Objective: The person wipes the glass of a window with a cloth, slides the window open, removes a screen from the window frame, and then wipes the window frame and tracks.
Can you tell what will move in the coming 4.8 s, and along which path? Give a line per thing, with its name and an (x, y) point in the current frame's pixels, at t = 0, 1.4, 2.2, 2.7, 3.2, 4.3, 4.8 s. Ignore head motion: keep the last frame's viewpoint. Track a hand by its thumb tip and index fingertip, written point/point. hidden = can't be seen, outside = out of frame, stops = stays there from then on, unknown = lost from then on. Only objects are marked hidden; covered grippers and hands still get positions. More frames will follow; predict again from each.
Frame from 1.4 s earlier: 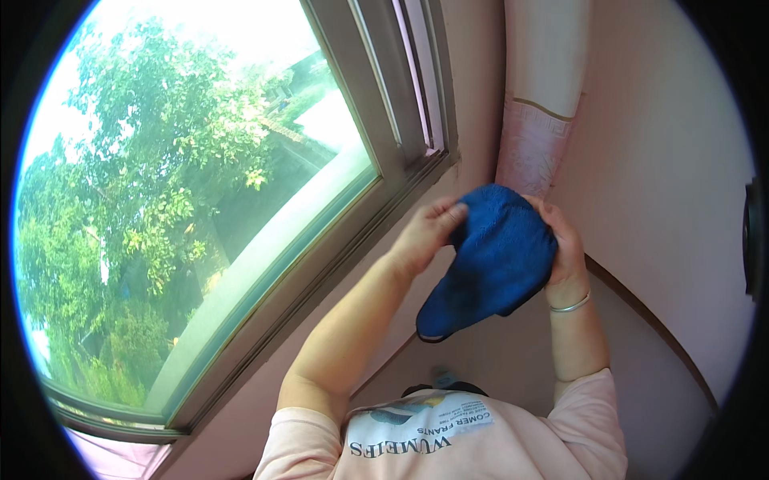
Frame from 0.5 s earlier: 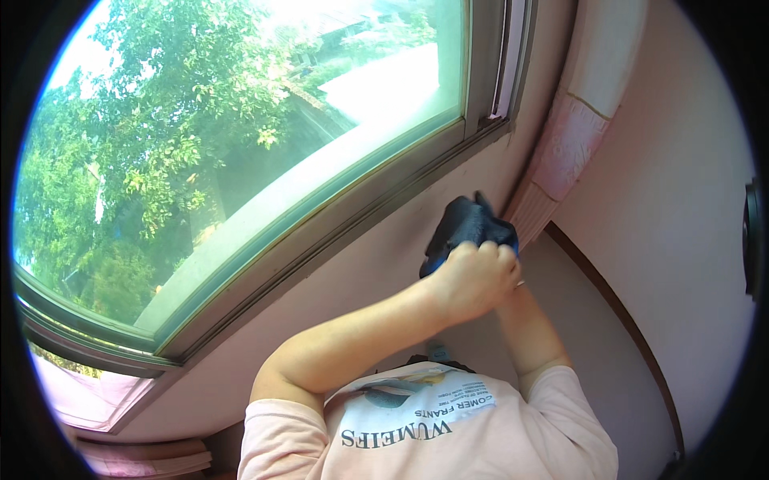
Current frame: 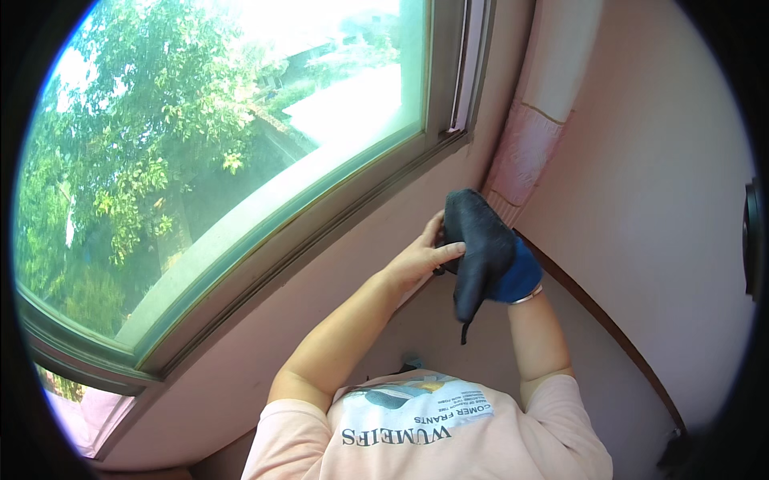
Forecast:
blue and dark gray cleaning cloth: (483, 252) outside (440, 107) outside hidden hidden hidden
left hand: (462, 238)/(456, 214) (279, 268)/(267, 245) (284, 284)/(287, 266) (297, 283)/(299, 264) (273, 286)/(265, 263) (292, 278)/(280, 253) (307, 269)/(296, 238)
right hand: (457, 257)/(458, 230) outside (411, 116)/(424, 92) outside unknown

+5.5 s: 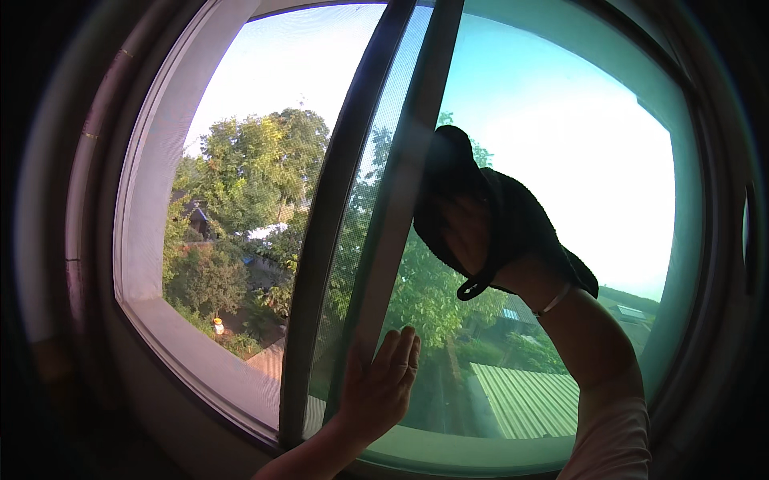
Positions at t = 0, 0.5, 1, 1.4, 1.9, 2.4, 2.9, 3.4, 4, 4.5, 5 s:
blue and dark gray cleaning cloth: (490, 214) (535, 117) (506, 169) (463, 290) (669, 258) (686, 291) (695, 286) (607, 138) (524, 91) (545, 188) (525, 105)
left hand: (407, 367)/(411, 344) (409, 364)/(418, 334) (416, 375)/(413, 342) (417, 472)/(421, 448) unknown
right hand: (452, 224)/(440, 201) (501, 125)/(496, 105) (452, 178)/(448, 156) (425, 315)/(408, 273) (661, 234)/(670, 218) (678, 273)/(683, 264) (690, 264)/(699, 259) (560, 119)/(564, 109) (483, 81)/(477, 62) (485, 183)/(473, 160) (466, 98)/(468, 77)

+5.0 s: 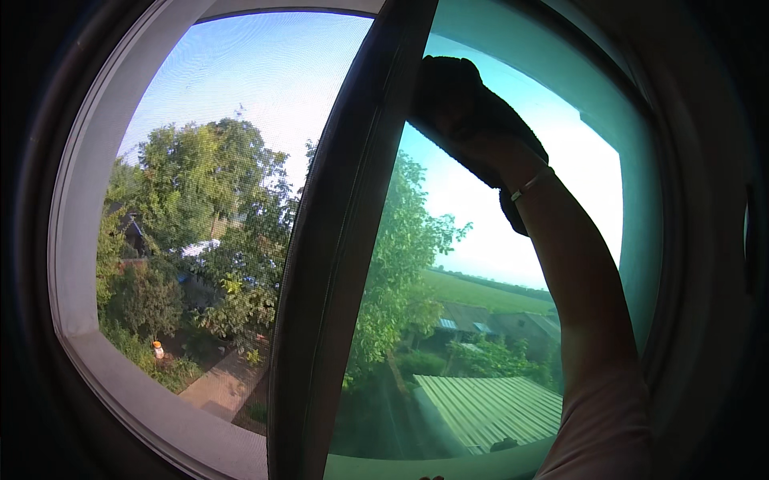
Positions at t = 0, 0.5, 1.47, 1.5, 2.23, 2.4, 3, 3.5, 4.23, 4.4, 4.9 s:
blue and dark gray cleaning cloth: (478, 122) (574, 122) (651, 253) (652, 252) (484, 160) (437, 225) (400, 302) (392, 386) (408, 374) (399, 455) (473, 290)
right hand: (414, 113)/(418, 90) (549, 83)/(564, 78) (658, 216)/(656, 216) (656, 216)/(655, 219) (383, 117)/(394, 101) (354, 218)/(353, 197) (339, 312)/(326, 287) (341, 397)/(350, 373) (365, 377)/(361, 361) (351, 441)/(368, 435) (421, 301)/(420, 271)

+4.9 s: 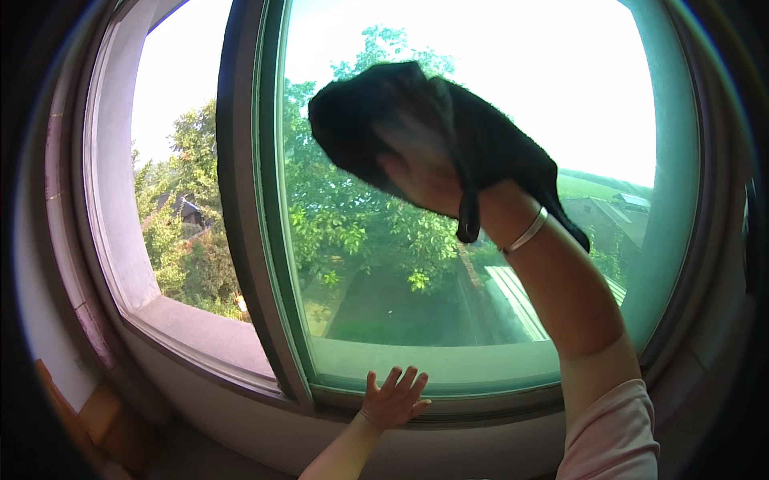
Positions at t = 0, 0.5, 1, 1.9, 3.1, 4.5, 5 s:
blue and dark gray cleaning cloth: (439, 138) (521, 97) (591, 95) (667, 149) (678, 106) (667, 263) (666, 276)
left hand: (424, 402)/(419, 376) (411, 400)/(402, 376) (416, 402)/(412, 372) (382, 397)/(375, 369) unknown
right hand: (381, 159)/(371, 129) (487, 86)/(489, 62) (545, 60)/(557, 42) (649, 107)/(651, 103) (662, 62)/(662, 57) (662, 247)/(663, 237) (661, 255)/(663, 245)

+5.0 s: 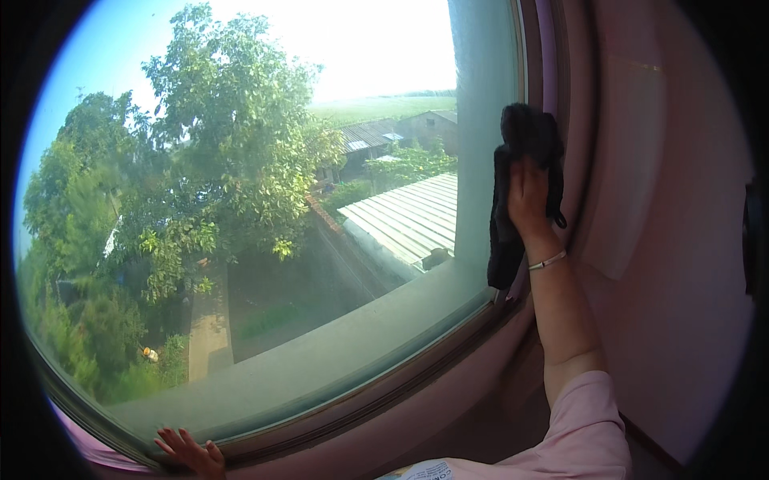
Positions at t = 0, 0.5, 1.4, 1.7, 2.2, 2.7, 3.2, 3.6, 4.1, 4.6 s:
blue and dark gray cleaning cloth: (524, 186) (527, 214) (511, 175) (477, 291) (481, 169) (467, 176) (362, 257) (472, 76) (268, 285) (464, 73)
left hand: (204, 442)/(176, 426) (184, 454)/(153, 438) unknown
right hand: (508, 162)/(510, 147) (513, 199)/(517, 173) (471, 178)/(477, 138) (448, 294)/(453, 266) (435, 166)/(450, 121) (430, 166)/(441, 128) (341, 279)/(323, 226) (431, 52)/(453, 20) (256, 315)/(216, 251) (422, 48)/(446, 27)

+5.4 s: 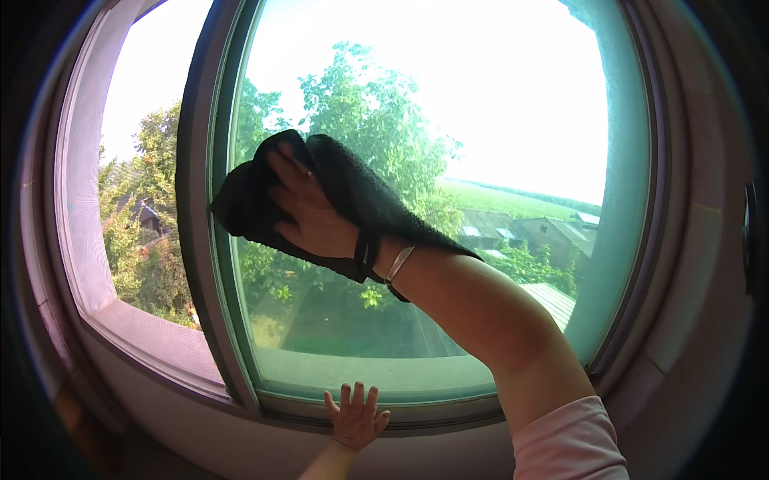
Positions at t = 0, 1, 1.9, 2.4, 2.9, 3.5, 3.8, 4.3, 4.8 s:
blue and dark gray cleaning cloth: (318, 204) (600, 140) (302, 191) (316, 333) (334, 209) (325, 371) (384, 198) (387, 358) (504, 207)
left hand: (385, 413)/(371, 389) (387, 413)/(367, 389) (415, 424)/(408, 398) (359, 475)/(351, 455) (343, 473)/(333, 455) (329, 468)/(314, 446) (336, 436)/(321, 414) (296, 398)/(268, 377) (312, 388)/(280, 368)
right hand: (276, 224)/(277, 193) (584, 107)/(585, 93) (238, 187)/(246, 162) (274, 345)/(263, 326) (270, 206)/(270, 179) (283, 381)/(272, 367) (341, 188)/(339, 162) (357, 372)/(350, 354) (473, 203)/(481, 175)

